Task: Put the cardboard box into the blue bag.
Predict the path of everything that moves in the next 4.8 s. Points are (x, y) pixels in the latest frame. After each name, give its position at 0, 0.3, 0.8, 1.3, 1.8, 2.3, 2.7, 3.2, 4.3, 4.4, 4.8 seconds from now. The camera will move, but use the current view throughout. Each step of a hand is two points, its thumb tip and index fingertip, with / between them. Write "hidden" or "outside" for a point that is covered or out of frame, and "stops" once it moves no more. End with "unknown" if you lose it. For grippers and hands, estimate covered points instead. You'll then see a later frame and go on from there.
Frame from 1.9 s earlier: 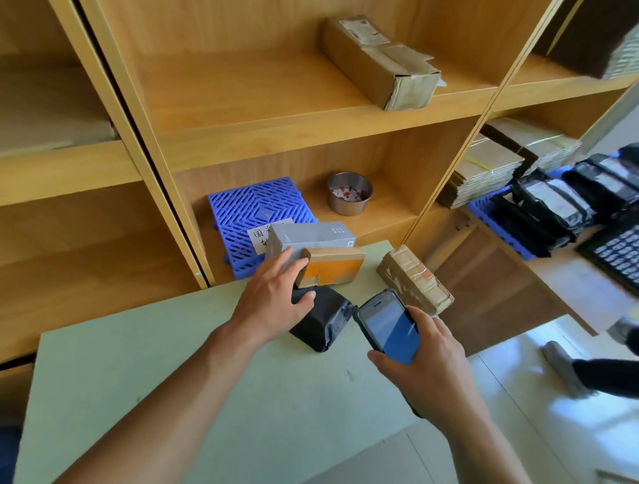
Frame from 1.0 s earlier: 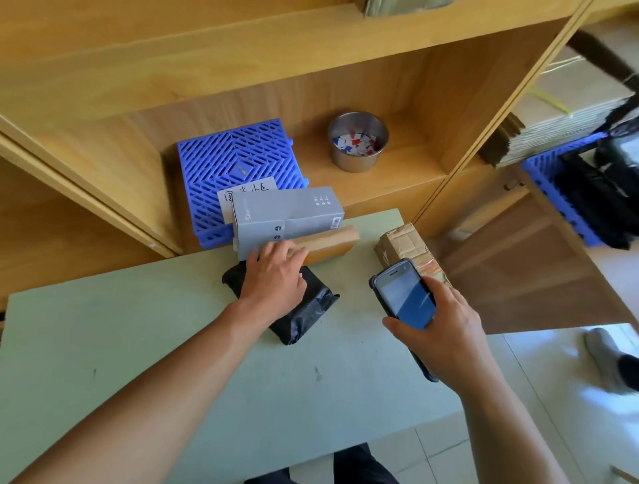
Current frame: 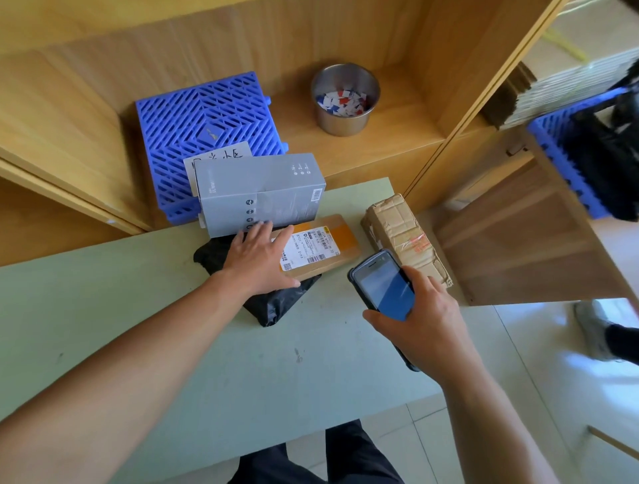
black handheld scanner phone: (383, 287) (384, 280) (371, 301) (385, 311) (391, 320) (252, 360) outside outside outside outside outside
flat cardboard box with orange print: (312, 248) (310, 250) (297, 239) (298, 248) (309, 253) (176, 306) outside outside outside outside outside
left hand: (301, 285)/(287, 223) (299, 286)/(286, 221) (289, 291)/(253, 210) (291, 306)/(249, 226) (303, 312)/(258, 236) (175, 380)/(80, 317) outside outside outside outside outside
right hand: (364, 311)/(401, 265) (367, 304)/(401, 256) (366, 331)/(388, 286) (382, 345)/(401, 293) (382, 358)/(405, 290) (234, 409)/(269, 317) outside outside outside outside outside

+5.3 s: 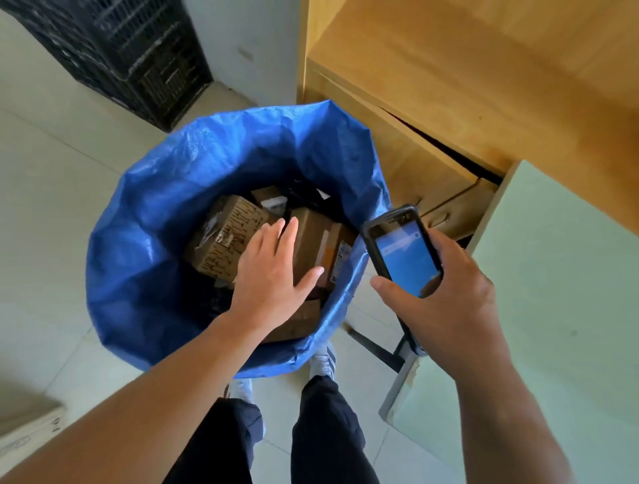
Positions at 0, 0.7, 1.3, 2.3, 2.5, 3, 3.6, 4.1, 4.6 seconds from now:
black handheld scanner phone: (403, 255) (442, 280) hidden hidden hidden outside outside outside outside
left hand: (319, 265)/(289, 220) (97, 180)/(44, 28) unknown
right hand: (374, 278)/(414, 237) (338, 371)/(533, 184) unknown

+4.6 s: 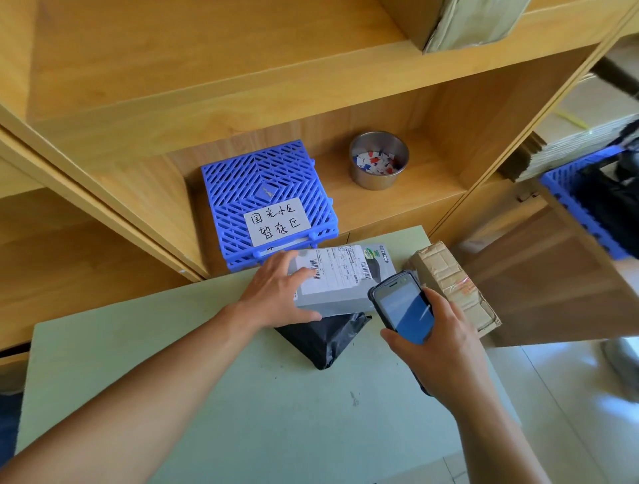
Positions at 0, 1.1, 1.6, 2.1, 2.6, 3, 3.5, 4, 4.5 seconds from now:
black handheld scanner phone: (403, 308) (390, 327) (406, 366) (337, 426) outside outside outside outside outside
grey product box: (340, 279) (310, 270) (309, 287) (242, 319) outside outside outside outside outside
left hand: (320, 318)/(313, 268) (291, 317)/(279, 225) (290, 353)/(272, 256) (208, 440)/(143, 341) unknown
right hand: (382, 331)/(424, 286) (385, 359)/(401, 301) (403, 407)/(415, 334) outside/(351, 370) outside unknown

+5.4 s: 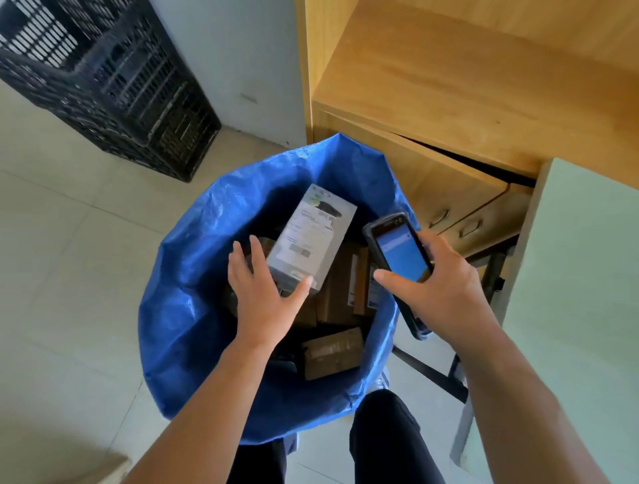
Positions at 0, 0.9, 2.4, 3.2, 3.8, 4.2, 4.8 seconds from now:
black handheld scanner phone: (400, 252) (617, 270) hidden hidden hidden hidden hidden
grey product box: (312, 239) (329, 249) stops
left hand: (306, 279)/(250, 238) (221, 264)/(149, 82) unknown
right hand: (376, 271)/(408, 233) (491, 390)/outside unknown

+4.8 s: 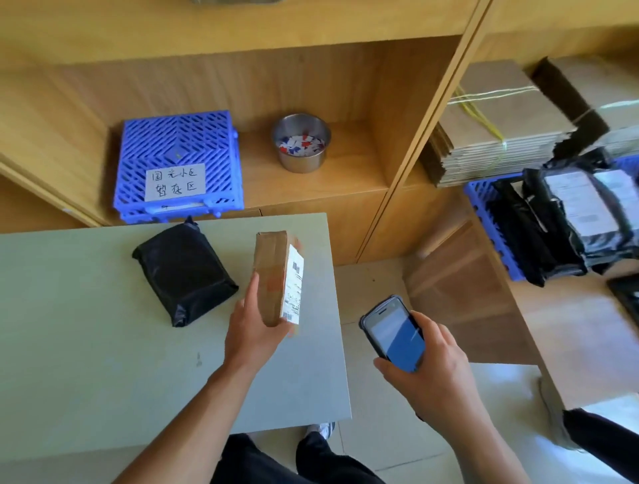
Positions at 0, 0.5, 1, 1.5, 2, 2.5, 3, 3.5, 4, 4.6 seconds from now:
black handheld scanner phone: (394, 335) (294, 326) (111, 367) (49, 368) (19, 377) outside outside outside outside outside
long taped brown cardboard box: (279, 279) (173, 258) (13, 265) outside outside outside outside outside outside outside
left hand: (291, 321)/(255, 273) (165, 327)/(92, 264) outside outside outside outside outside outside outside outside
right hand: (375, 364)/(410, 313) (262, 373)/(314, 284) (53, 419)/(150, 299) (6, 425)/(67, 337) outside/(49, 344) outside outside outside outside outside

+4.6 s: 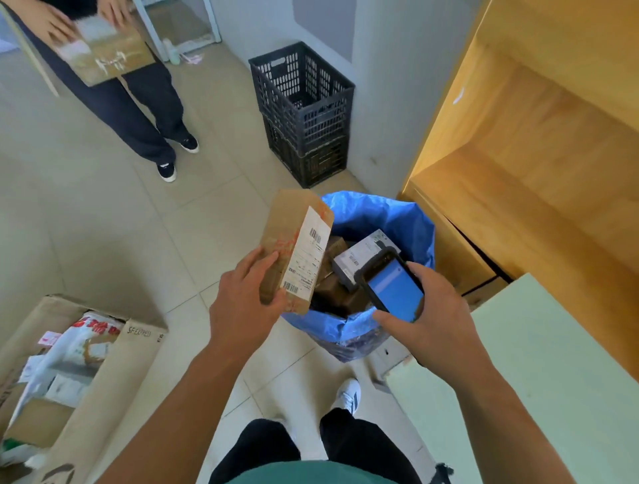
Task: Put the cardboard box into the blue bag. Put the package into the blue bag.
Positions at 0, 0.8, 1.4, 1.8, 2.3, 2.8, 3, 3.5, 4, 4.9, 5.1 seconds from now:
black handheld scanner phone: (391, 286) (371, 286) (391, 252) (408, 283) outside outside outside outside outside outside outside
long taped brown cardboard box: (296, 250) (352, 281) (352, 281) (352, 281) hidden hidden hidden hidden hidden hidden hidden
left hand: (283, 290)/(273, 250) (338, 289)/(339, 265) (326, 231)/(327, 204) (355, 232)/(363, 198) outside outside outside outside outside outside outside
right hand: (374, 312)/(405, 264) (356, 297)/(384, 275) (368, 263)/(412, 236) (376, 293)/(441, 266) outside outside outside outside outside outside outside

